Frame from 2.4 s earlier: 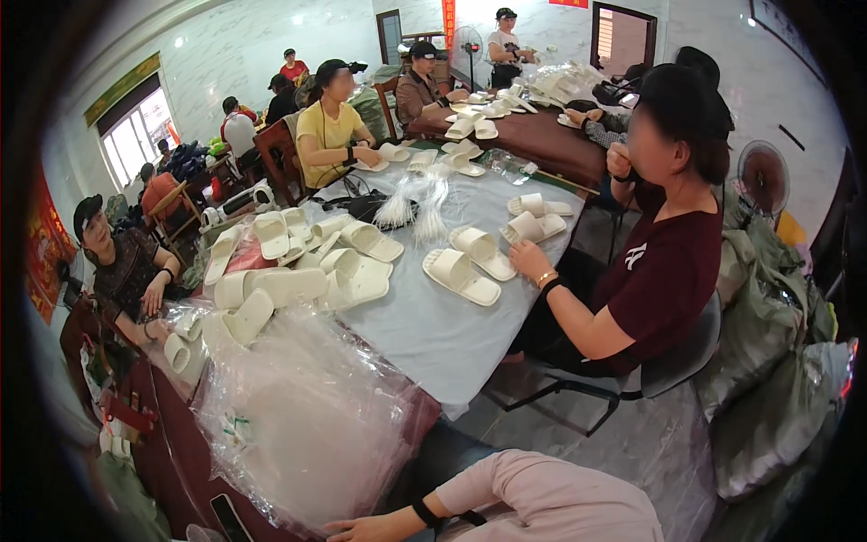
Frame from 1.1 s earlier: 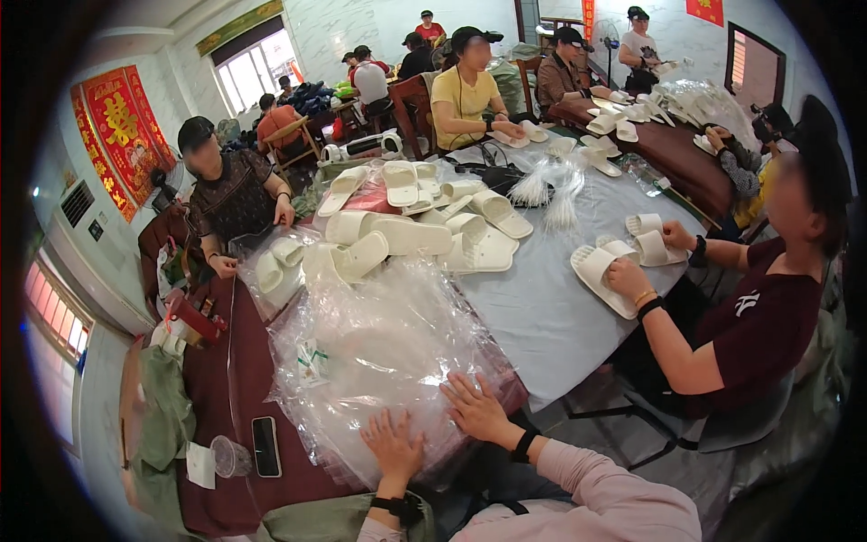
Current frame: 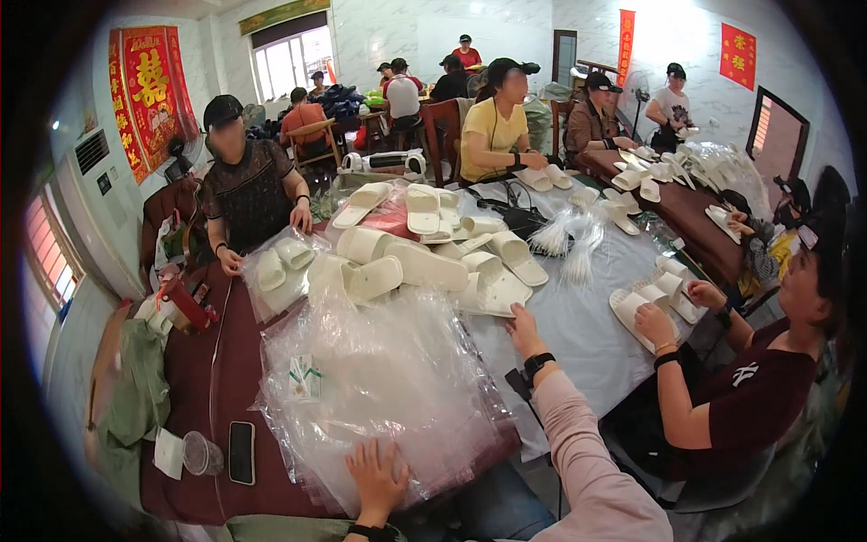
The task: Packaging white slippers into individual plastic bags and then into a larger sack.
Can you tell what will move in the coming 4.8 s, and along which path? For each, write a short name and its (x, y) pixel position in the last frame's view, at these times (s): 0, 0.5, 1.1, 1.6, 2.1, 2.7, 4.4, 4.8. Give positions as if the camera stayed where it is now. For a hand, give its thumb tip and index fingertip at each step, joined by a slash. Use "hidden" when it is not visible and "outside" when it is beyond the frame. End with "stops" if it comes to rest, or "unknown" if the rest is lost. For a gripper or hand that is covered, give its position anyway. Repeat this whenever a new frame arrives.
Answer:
white slipper: (496, 294) (483, 310) (507, 341) (548, 401) (553, 389) (534, 376) (567, 402) (582, 396)
white slipper: hidden hidden (476, 315) (515, 334) (515, 334) (515, 334) (521, 401) (539, 407)
right hand: (510, 306)/(511, 302) (509, 328)/(511, 325) (531, 360)/(531, 359) (594, 393)/(585, 393) (592, 355)/(589, 358) (513, 358)/(524, 343) (545, 389)/(553, 384) (535, 395)/(560, 389)

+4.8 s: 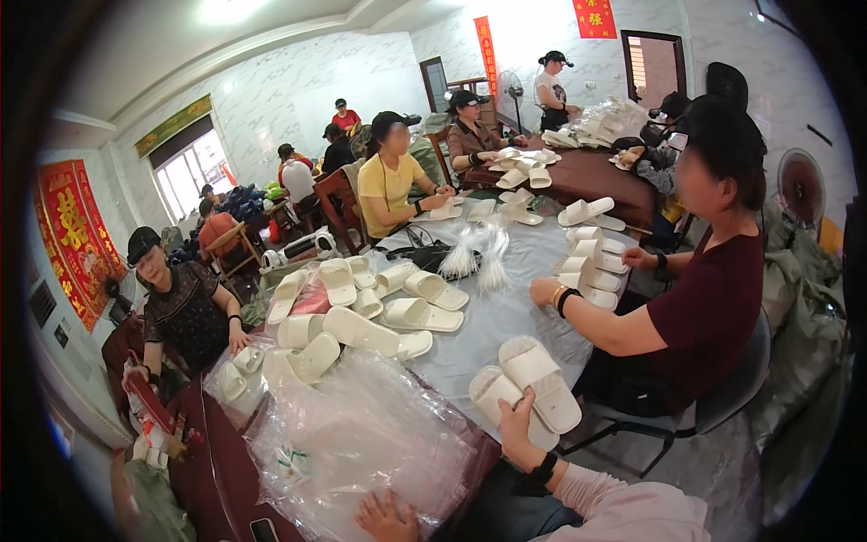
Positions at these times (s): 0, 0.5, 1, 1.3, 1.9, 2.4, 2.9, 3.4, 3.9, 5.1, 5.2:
white slipper: (539, 383) (523, 391) (507, 386) (504, 380) (447, 424) (422, 533) (442, 487) (441, 466) (422, 469) (410, 415) (412, 413)
white slipper: (507, 409) (498, 421) (490, 423) (488, 415) (480, 473) outside (469, 527) (445, 510) (414, 503) (384, 455) (383, 447)
clear plastic bag: (358, 444) (358, 444) (358, 444) (358, 444) (358, 444) (358, 444) (358, 456) (362, 457) (360, 454) (376, 444) (375, 443)
left hand: (407, 506)/(386, 491) (409, 506)/(388, 490) (408, 507)/(387, 491) (407, 510)/(389, 494) (420, 528)/(403, 509) (409, 520)/(404, 504) (382, 503)/(380, 492) (384, 498)/(381, 485) (439, 502)/(401, 476) (507, 527)/(512, 508) (498, 525)/(505, 505)
right hand: (498, 400)/(522, 385) (491, 410)/(505, 393) (506, 408)/(501, 398) (501, 399)/(497, 394) (483, 451)/(471, 435) (480, 530)/(460, 531) (481, 502)/(469, 499) (464, 495)/(458, 490) (430, 499)/(430, 489) (395, 444)/(403, 440) (396, 438)/(404, 433)

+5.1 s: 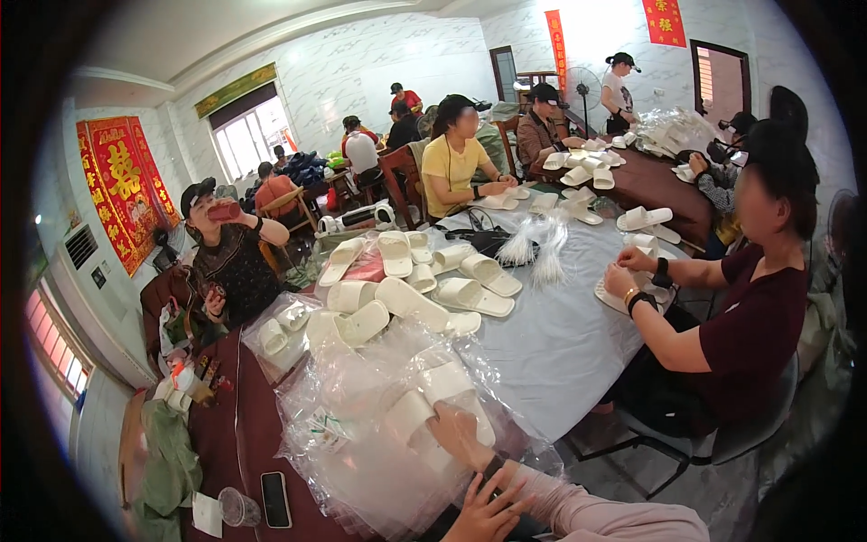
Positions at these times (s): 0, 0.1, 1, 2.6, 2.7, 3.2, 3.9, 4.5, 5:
left hand: (519, 517)/(529, 499) (510, 514)/(522, 495) (443, 475)/(417, 456) (434, 475)/(411, 458) stops
right hand: (429, 418)/(437, 416) (430, 412)/(439, 409) (430, 465)/(418, 444) (454, 467)/(445, 433) (454, 467)/(446, 433) (465, 463)/(461, 445) (465, 462)/(462, 447) (472, 465)/(463, 449) (472, 466)/(465, 452)

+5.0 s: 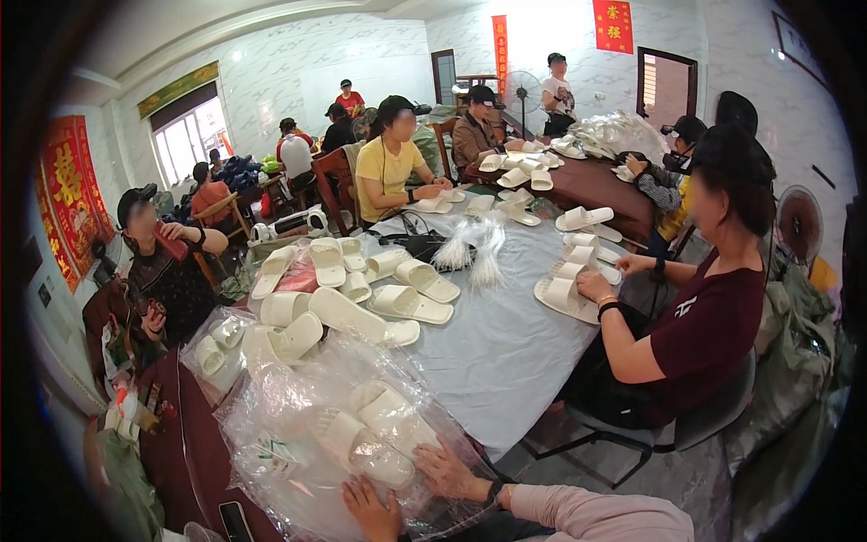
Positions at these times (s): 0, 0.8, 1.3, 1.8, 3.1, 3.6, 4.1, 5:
white slipper: (396, 419) (396, 419) (396, 419) (396, 419) (396, 419) (396, 419) (408, 431) (392, 447)
right hand: (427, 478)/(417, 465) (427, 478)/(417, 465) (427, 479)/(417, 464) (426, 479)/(416, 464) (475, 540)/(449, 535) (448, 479)/(476, 472) (427, 472)/(447, 476) (392, 449)/(384, 457)

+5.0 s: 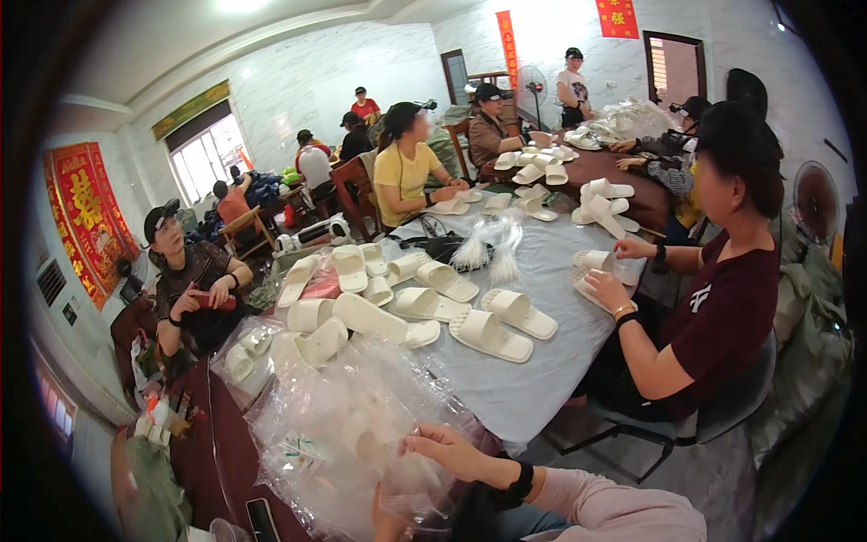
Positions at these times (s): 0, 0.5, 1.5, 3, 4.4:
white slipper: (404, 440) (391, 446) (367, 457) outside outside
white slipper: (370, 450) (372, 460) (378, 482) outside outside
clear plastic bag: (379, 436) (378, 448) (372, 479) outside outside
left hand: (396, 494)/(388, 479) (381, 489)/(375, 469) (482, 514)/(463, 500) outside outside
right hand: (410, 444)/(402, 452) (413, 467)/(397, 467) (436, 485)/(427, 492) outside outside

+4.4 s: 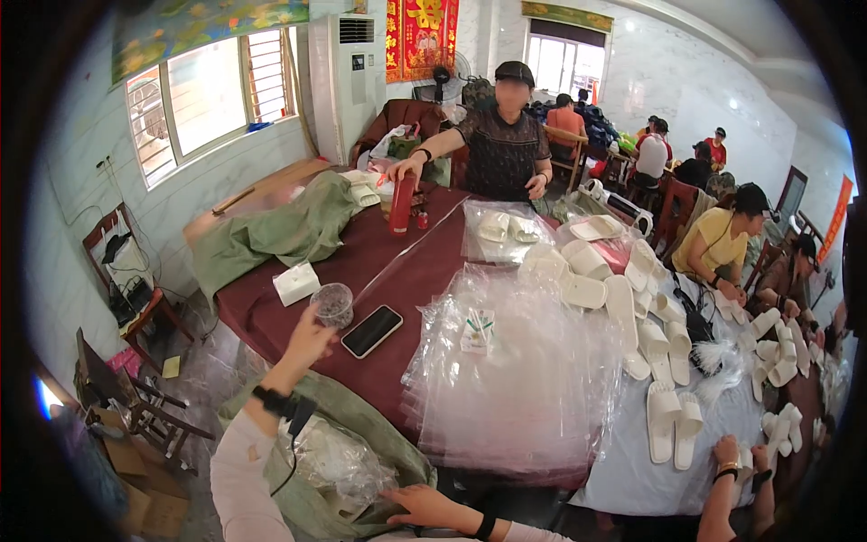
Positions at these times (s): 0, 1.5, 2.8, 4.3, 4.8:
left hand: (333, 330)/(319, 303) (456, 387)/(453, 366) (455, 397)/(449, 374) (476, 429)/(475, 405) (468, 430)/(470, 405)
right hand: (391, 522)/(382, 486) (468, 459)/(476, 433) (479, 454)/(493, 433) (560, 446)/(573, 427) (583, 439)/(604, 423)

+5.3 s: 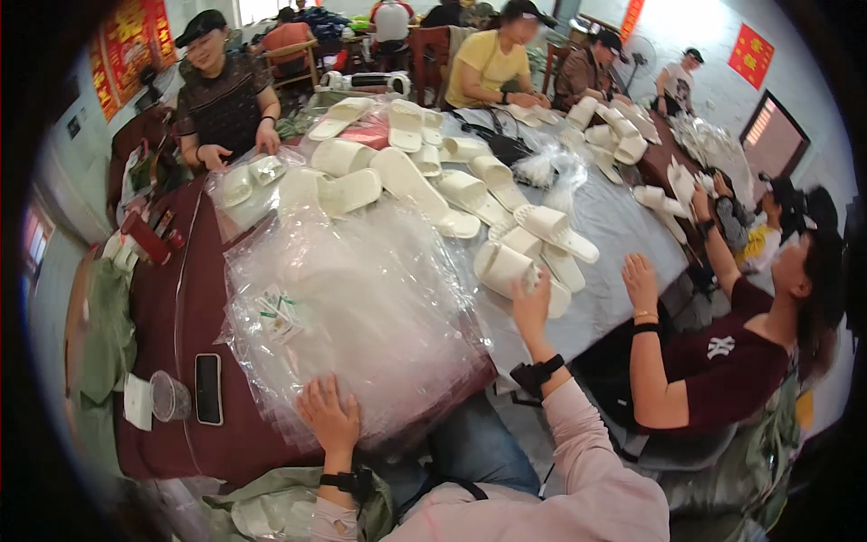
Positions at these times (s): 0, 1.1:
white slipper: (515, 278) (528, 264)
right hand: (513, 282)/(537, 265) (543, 241)/(541, 231)

